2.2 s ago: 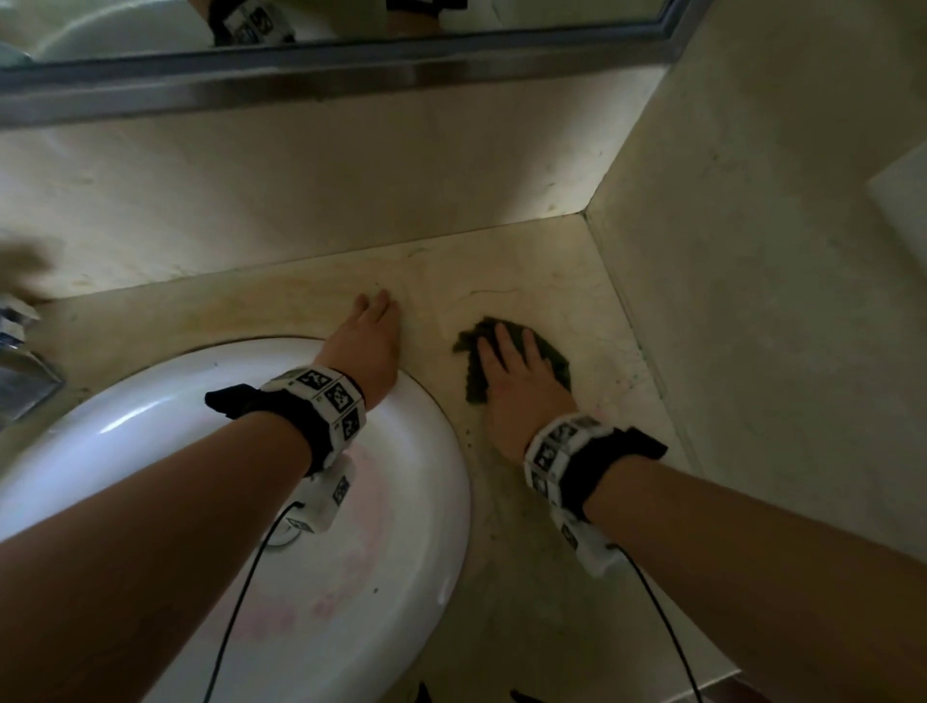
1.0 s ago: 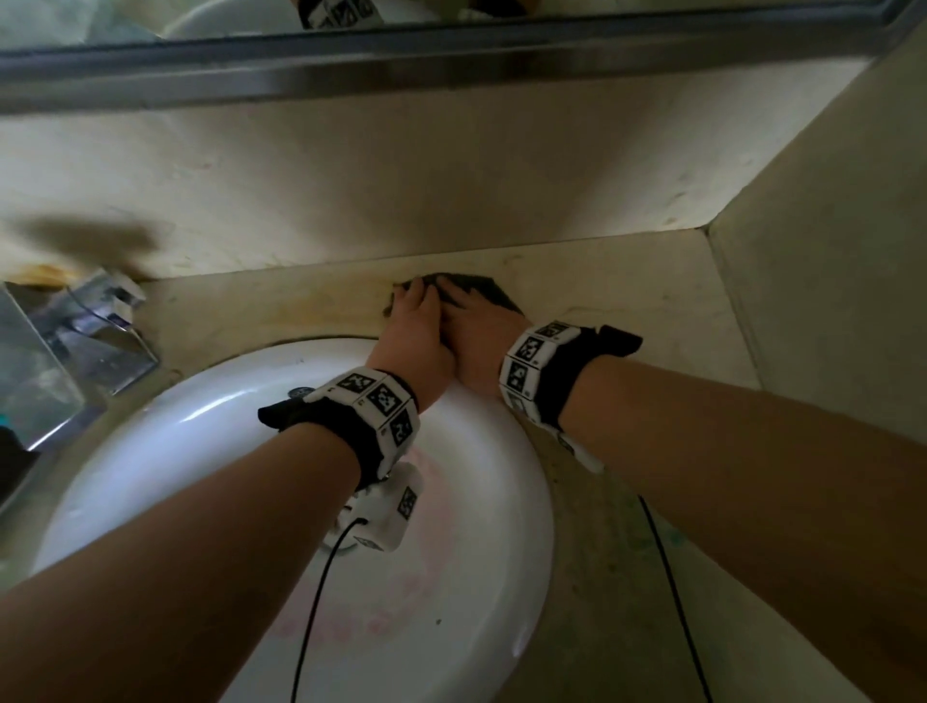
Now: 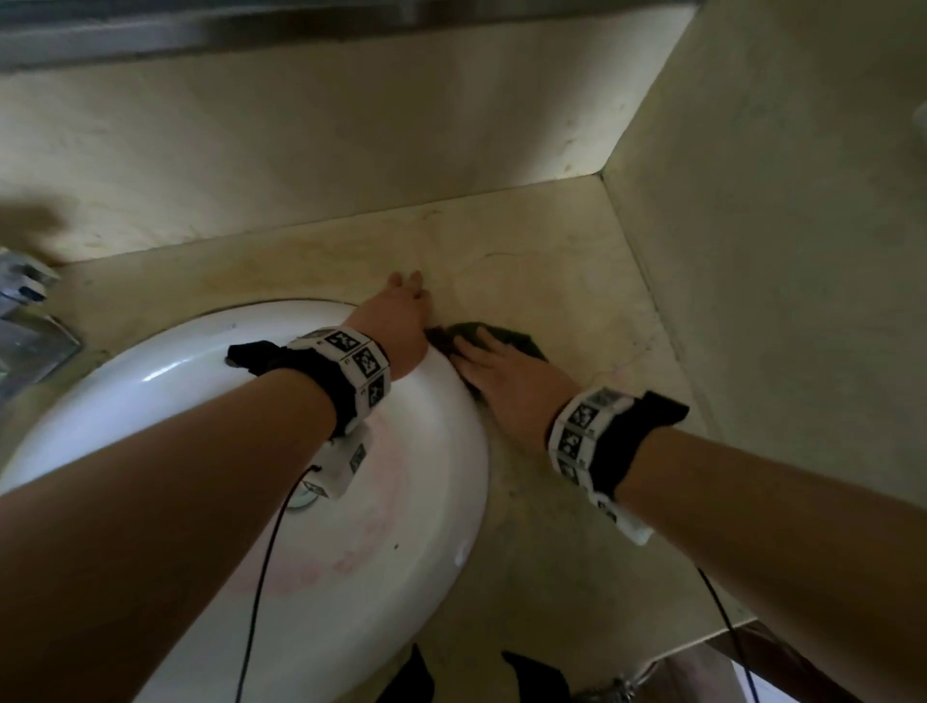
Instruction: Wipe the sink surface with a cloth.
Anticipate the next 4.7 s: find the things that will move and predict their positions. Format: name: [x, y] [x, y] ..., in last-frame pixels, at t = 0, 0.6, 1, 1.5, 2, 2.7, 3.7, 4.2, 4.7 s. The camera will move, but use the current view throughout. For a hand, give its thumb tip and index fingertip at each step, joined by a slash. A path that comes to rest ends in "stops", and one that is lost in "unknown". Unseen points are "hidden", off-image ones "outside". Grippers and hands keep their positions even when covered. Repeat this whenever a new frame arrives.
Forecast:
dark green cloth: [485, 352] [507, 284] [592, 234] [657, 355] [591, 331] [686, 422] [523, 348] [535, 480] [529, 435]
left hand: [405, 325]/[422, 299] [431, 328]/[446, 274] [425, 329]/[445, 273] [425, 329]/[444, 280] [429, 333]/[444, 282] [429, 331]/[444, 285] [454, 372]/[468, 323] [453, 383]/[469, 343] [458, 384]/[469, 346]
right hand: [474, 391]/[448, 347] [482, 322]/[472, 270] [562, 268]/[573, 214] [640, 384]/[648, 336] [596, 375]/[575, 313] [675, 461]/[669, 398] [519, 381]/[483, 342] [540, 542]/[497, 495] [516, 490]/[487, 432]

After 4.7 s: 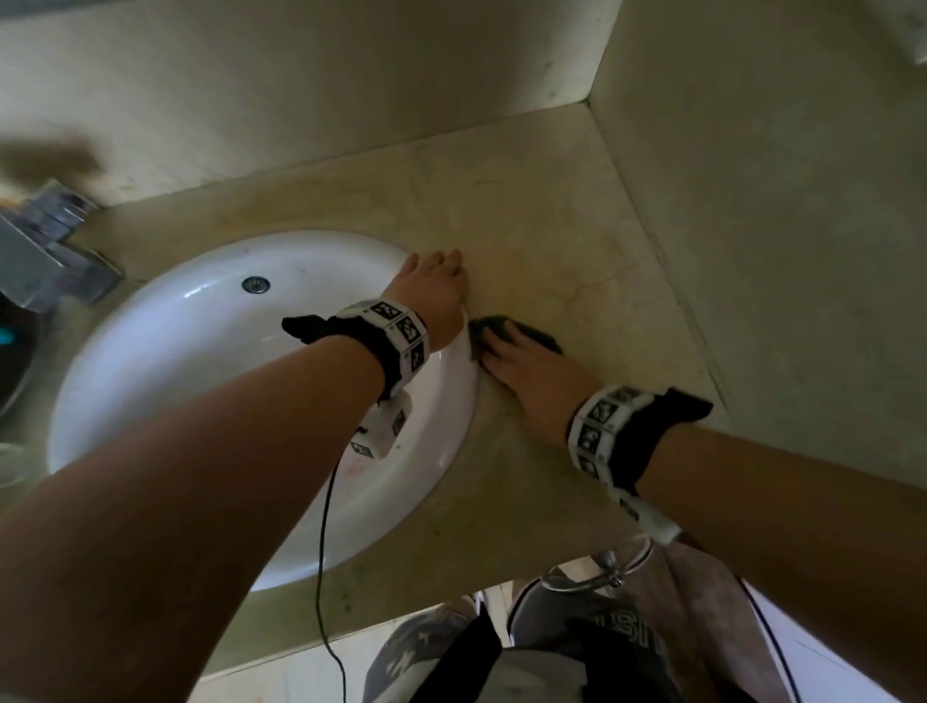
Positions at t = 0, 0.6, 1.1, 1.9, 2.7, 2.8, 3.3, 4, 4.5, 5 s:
dark green cloth: [513, 339] [555, 301] [528, 372] [569, 313] [580, 278] [634, 305] [553, 256] [635, 258] [585, 264] [644, 268]
right hand: [502, 389]/[475, 340] [539, 337]/[531, 286] [508, 411]/[488, 365] [553, 348]/[544, 298] [541, 310]/[557, 262] [583, 328]/[619, 286] [508, 288]/[520, 245] [581, 279]/[620, 248] [571, 303]/[561, 254] [626, 293]/[633, 255]

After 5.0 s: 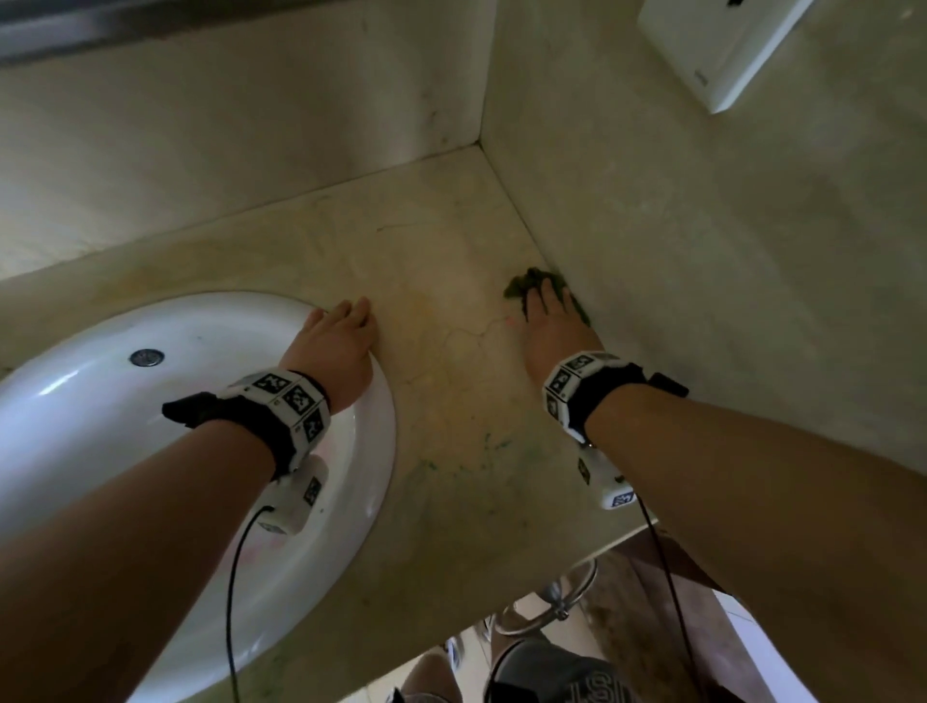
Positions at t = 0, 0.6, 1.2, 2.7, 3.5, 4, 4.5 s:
dark green cloth: [547, 296] [589, 394] [525, 260] [649, 517] [488, 431] [507, 389] [470, 376]
left hand: [356, 344]/[373, 314] [393, 377]/[406, 346] [397, 373]/[414, 334] [404, 421]/[420, 382] [402, 423]/[423, 386] [394, 438]/[422, 389] [387, 418]/[425, 372]
right hand: [534, 322]/[537, 284] [596, 429]/[575, 372] [515, 298]/[517, 252] [682, 550]/[633, 487] [489, 485]/[468, 418] [511, 441]/[486, 374] [475, 413]/[443, 365]

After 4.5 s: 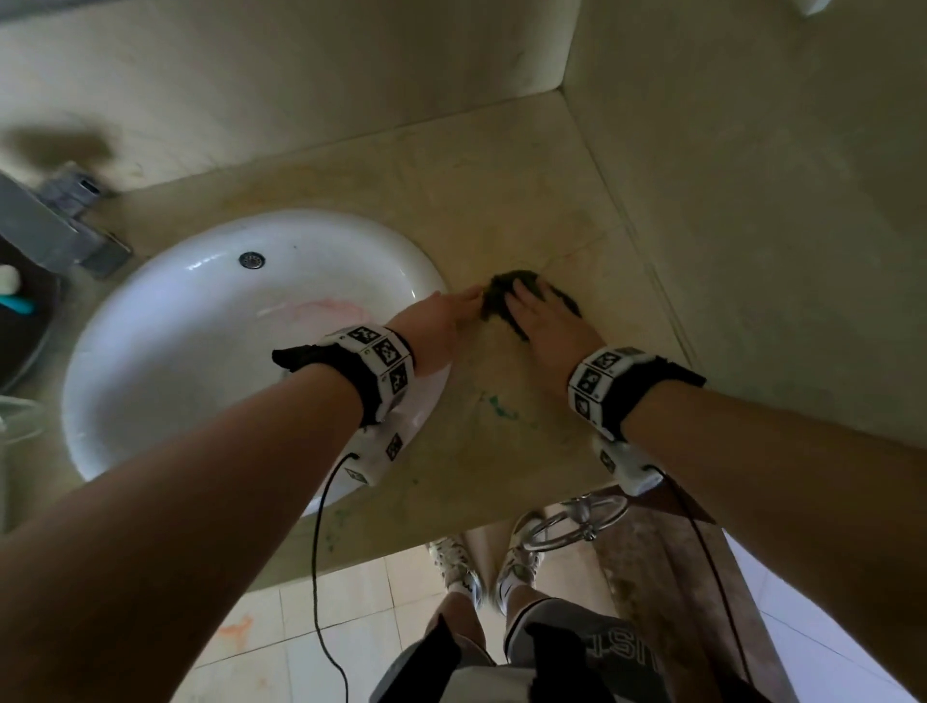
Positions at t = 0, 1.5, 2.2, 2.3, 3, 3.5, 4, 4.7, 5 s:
dark green cloth: [529, 302] [524, 442] [592, 461] [618, 450] [665, 368] [531, 400] [556, 266] [524, 404] [542, 413]
left hand: [451, 323]/[489, 290] [465, 352]/[489, 313] [469, 364]/[486, 329] [466, 365]/[486, 327] [475, 369]/[489, 323] [477, 364]/[494, 329] [458, 346]/[483, 289] [484, 407]/[511, 377] [519, 405]/[550, 379]
right hand: [530, 336]/[505, 290] [536, 467]/[499, 426] [582, 507]/[570, 435] [618, 485]/[606, 419] [632, 403]/[653, 347] [512, 457]/[499, 404] [528, 300]/[529, 257] [518, 447]/[482, 404] [631, 392]/[623, 334]

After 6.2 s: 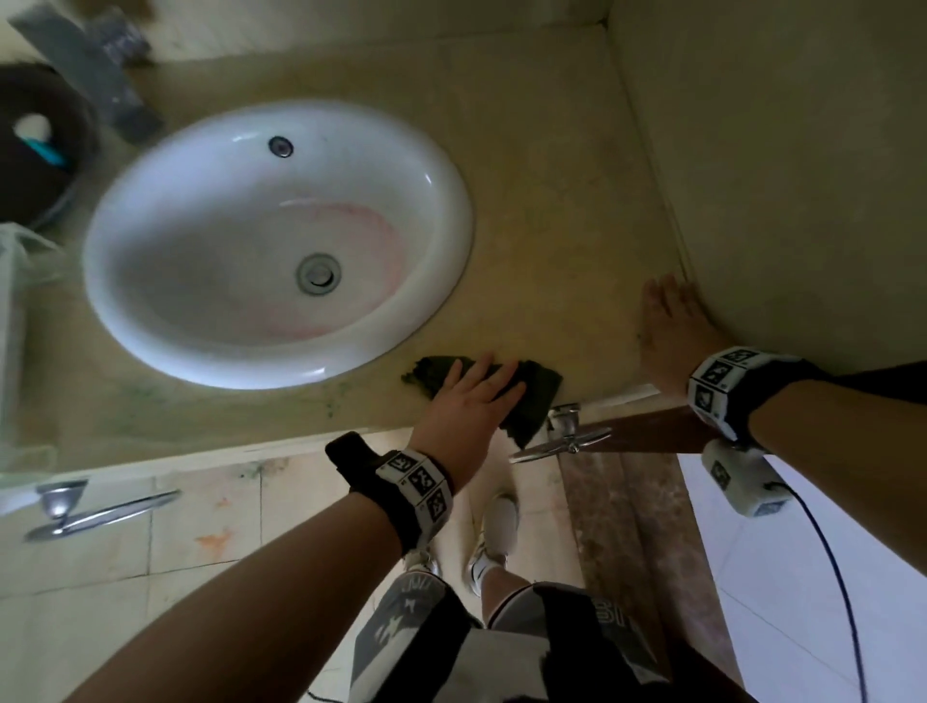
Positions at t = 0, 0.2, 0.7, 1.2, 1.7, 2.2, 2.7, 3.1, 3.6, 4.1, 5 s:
dark green cloth: [490, 393] [418, 417] [468, 315] [495, 343] [423, 368] [437, 375] [459, 353] [352, 406] [446, 360] [344, 411] [90, 391]
left hand: [485, 408]/[529, 369] [419, 465]/[457, 442] [495, 354]/[498, 345] [512, 368]/[522, 334] [443, 380]/[434, 385] [469, 394]/[459, 361] [478, 370]/[468, 324] [375, 419]/[359, 378] [462, 373]/[454, 328] [350, 418]/[353, 380] [88, 426]/[102, 366]
right hand: [644, 329]/[658, 284] [644, 332]/[655, 284] [641, 328]/[656, 285] [597, 338]/[614, 283] [498, 366]/[496, 293] [498, 364]/[497, 293] [503, 364]/[496, 293] [499, 365]/[496, 294] [501, 364]/[498, 296] [504, 364]/[500, 295] [502, 367]/[526, 336]

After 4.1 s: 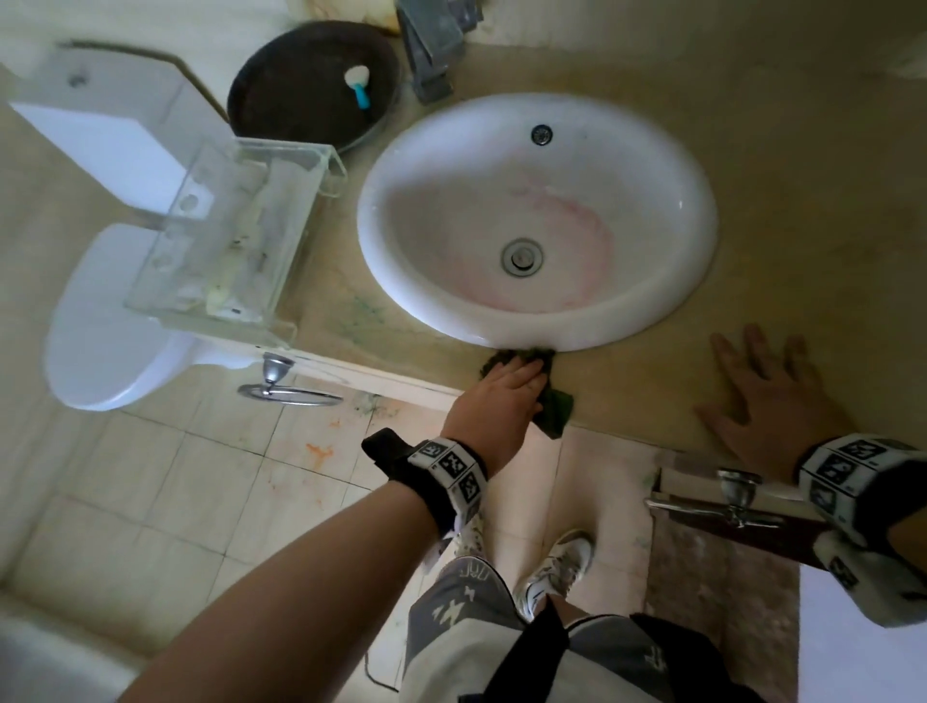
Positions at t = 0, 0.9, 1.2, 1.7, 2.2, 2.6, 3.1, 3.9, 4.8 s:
dark green cloth: [529, 388] [335, 293] [389, 342] [376, 321] [353, 311] [421, 360] [438, 369] [526, 398] [518, 396]
left hand: [534, 397]/[545, 364] [325, 320]/[349, 277] [382, 369]/[409, 326] [372, 337]/[379, 287] [338, 335]/[343, 282] [414, 385]/[418, 324] [429, 388]/[439, 332] [529, 407]/[525, 362] [522, 406]/[526, 364]
right hand: [699, 405]/[718, 335] [694, 408]/[719, 386] [695, 421]/[709, 410] [695, 421]/[719, 433] [685, 387]/[715, 349] [686, 383]/[712, 359] [639, 389]/[716, 337] [621, 419]/[696, 330] [620, 421]/[692, 329]

